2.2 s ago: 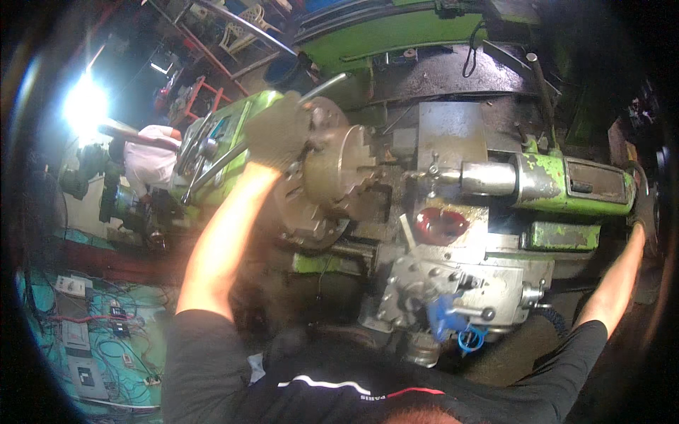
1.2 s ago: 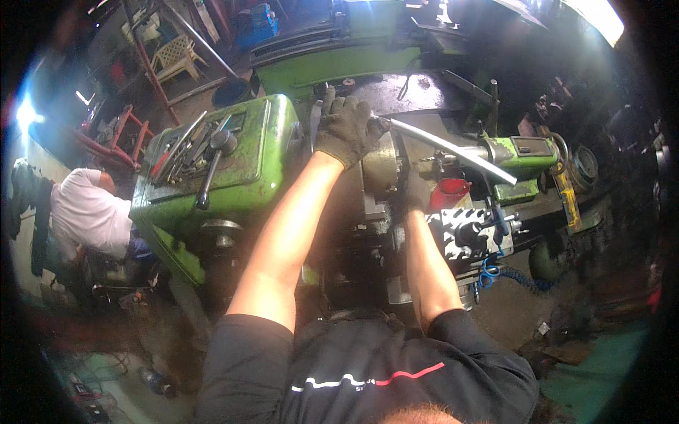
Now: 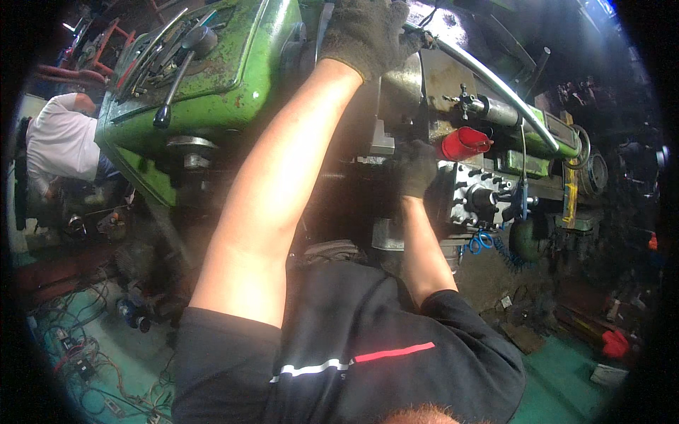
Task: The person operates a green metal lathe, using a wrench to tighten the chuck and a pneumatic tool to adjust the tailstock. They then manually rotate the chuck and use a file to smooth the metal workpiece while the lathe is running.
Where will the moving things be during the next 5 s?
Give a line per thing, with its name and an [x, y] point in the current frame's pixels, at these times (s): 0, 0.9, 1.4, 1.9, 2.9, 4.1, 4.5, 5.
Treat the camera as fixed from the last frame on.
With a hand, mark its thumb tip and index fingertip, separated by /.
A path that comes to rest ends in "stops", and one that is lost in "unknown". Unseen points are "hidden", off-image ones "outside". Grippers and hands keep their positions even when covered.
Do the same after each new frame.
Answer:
chuck wrench with long steel pipe handle: [472, 66] [469, 60] [474, 63] [483, 69] [483, 70] [400, 47] [396, 46] [390, 37]
small hollow steel sleeve: hidden hidden hidden hidden [405, 177] [390, 199] [389, 210] [388, 183]
left hand: [412, 36]/[391, 2] [417, 27]/outside [423, 34]/[398, 10] [413, 32]/[385, 17] [408, 31]/[382, 13] [401, 29]/[383, 13] [400, 25]/[383, 10] [393, 23]/[371, 6]
right hand: [403, 143]/[411, 145] [396, 164]/[401, 157] [396, 162]/[402, 152] [408, 172]/[417, 158] [389, 178]/[400, 160] [370, 213]/[375, 166] [370, 219]/[364, 180] [387, 196]/[389, 176]

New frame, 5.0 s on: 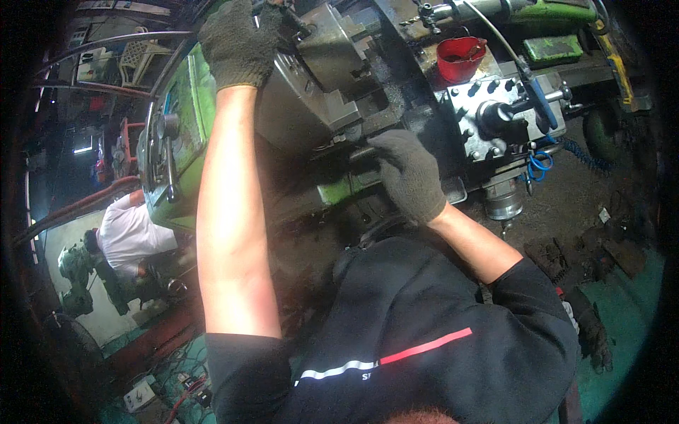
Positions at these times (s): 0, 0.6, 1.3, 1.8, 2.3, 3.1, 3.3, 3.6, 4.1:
chuck wrench with long steel pipe handle: [289, 16] outside outside outside outside outside outside outside outside
left hand: [275, 5]/[251, 7] [273, 5]/[249, 9] [274, 12]/[255, 9] [282, 5]/[274, 1] outside outside outside [245, 7]/[221, 4] [285, 7]/[271, 4]
right hand: [386, 162]/[375, 142] [397, 137]/[389, 119] unknown

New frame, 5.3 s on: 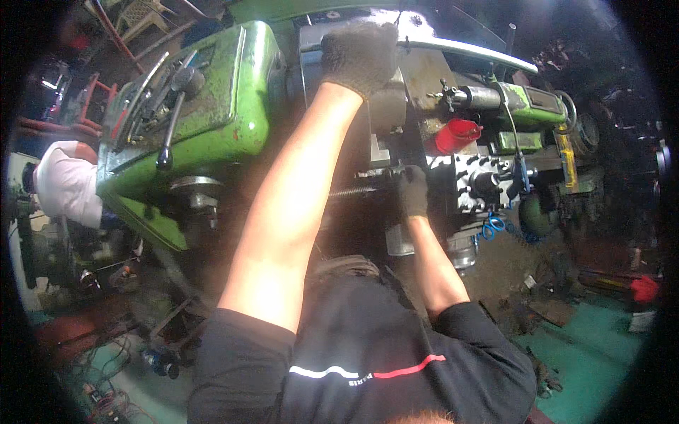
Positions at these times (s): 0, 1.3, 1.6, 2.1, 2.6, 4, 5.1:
chuck wrench with long steel pipe handle: [446, 45] [438, 41] [441, 40] [450, 64] [443, 81] [433, 33] [431, 33]
small hollow steel sleeve: hidden [421, 175] [430, 165] [404, 149] [422, 122] hidden [397, 102]
left hand: [397, 46]/[379, 33] [376, 43]/[357, 35] [379, 44]/[362, 38] [403, 61]/[388, 49] [393, 77]/[373, 65] [390, 44]/[372, 37] [377, 43]/[366, 37]
right hand: [402, 174]/[406, 164] [430, 186]/[418, 175] [439, 166]/[433, 165] [417, 157]/[411, 144] [416, 109]/[414, 108] [408, 101]/[409, 93] [403, 101]/[400, 98]

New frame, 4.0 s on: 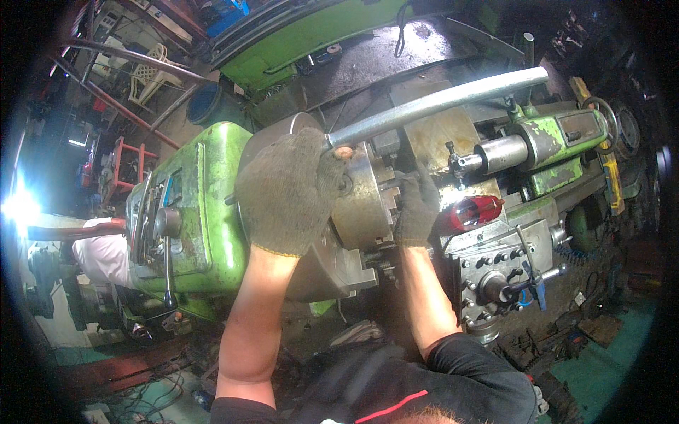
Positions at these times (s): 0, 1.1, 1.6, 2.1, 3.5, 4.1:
chuck wrench with long steel pipe handle: [408, 111] [408, 107] [415, 112] [286, 213] [405, 97] [435, 136]
left hand: [346, 155]/[322, 150] [332, 154]/[318, 146] [336, 142]/[318, 142] [349, 112]/[328, 79] [356, 125]/[334, 118] [368, 142]/[353, 129]
right hand: [412, 178]/[415, 163] [405, 180]/[405, 169] [401, 181]/[401, 172] [401, 178]/[402, 166] [473, 70]/[505, 74] [535, 185]/[563, 177]

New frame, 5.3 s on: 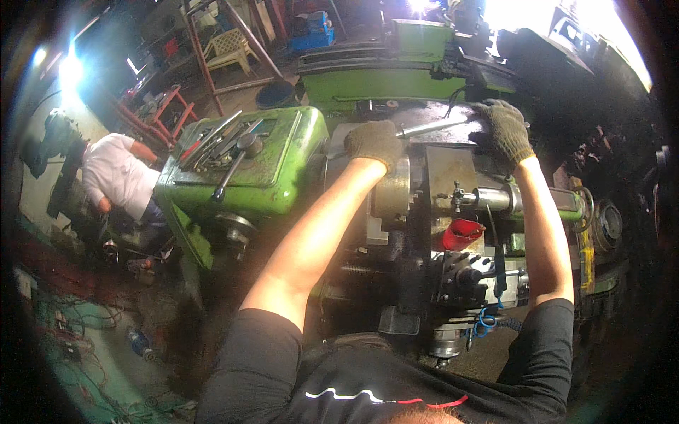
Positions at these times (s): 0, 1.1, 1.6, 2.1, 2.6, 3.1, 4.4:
chuck wrench with long steel pipe handle: [426, 127] [414, 117] [386, 115] [388, 113] [401, 115] [408, 120] [286, 198]
left hand: [402, 143]/[385, 140] [400, 144]/[391, 138] [365, 142]/[347, 144] [358, 137]/[342, 134] [359, 134]/[340, 132] [358, 134]/[342, 133] [286, 222]/[293, 215]
right hand: [472, 134]/[472, 111] [412, 138]/[402, 120] [438, 100]/[443, 86] [436, 97]/[445, 82] [455, 109]/[467, 96] [459, 116]/[477, 111] [521, 230]/[524, 226]

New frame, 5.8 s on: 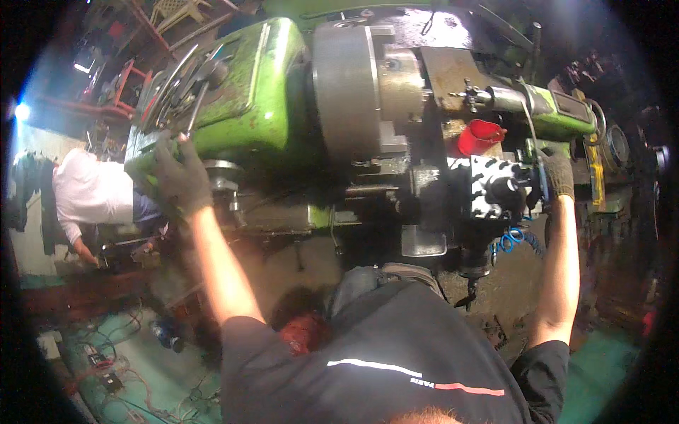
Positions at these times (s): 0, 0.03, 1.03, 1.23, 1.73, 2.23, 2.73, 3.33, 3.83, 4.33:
steel gear lever with black knob: [196, 108] [196, 104] [217, 91] stops
left hand: [184, 135]/[167, 136] [183, 129]/[168, 131] [338, 235]/[332, 234] [344, 236]/[346, 241] [337, 231]/[331, 230] [293, 126]/[288, 117] [277, 90]/[271, 77] [253, 97]/[256, 76] [234, 101]/[236, 79] [251, 95]/[254, 77]
right hand: [537, 150]/[544, 154] [535, 149]/[542, 152] [533, 142]/[537, 147] [533, 142]/[541, 147] [537, 141]/[543, 147] [536, 139]/[541, 146] [535, 137]/[527, 141] [496, 136]/[501, 136] [503, 144]/[500, 134] [489, 143]/[492, 137]

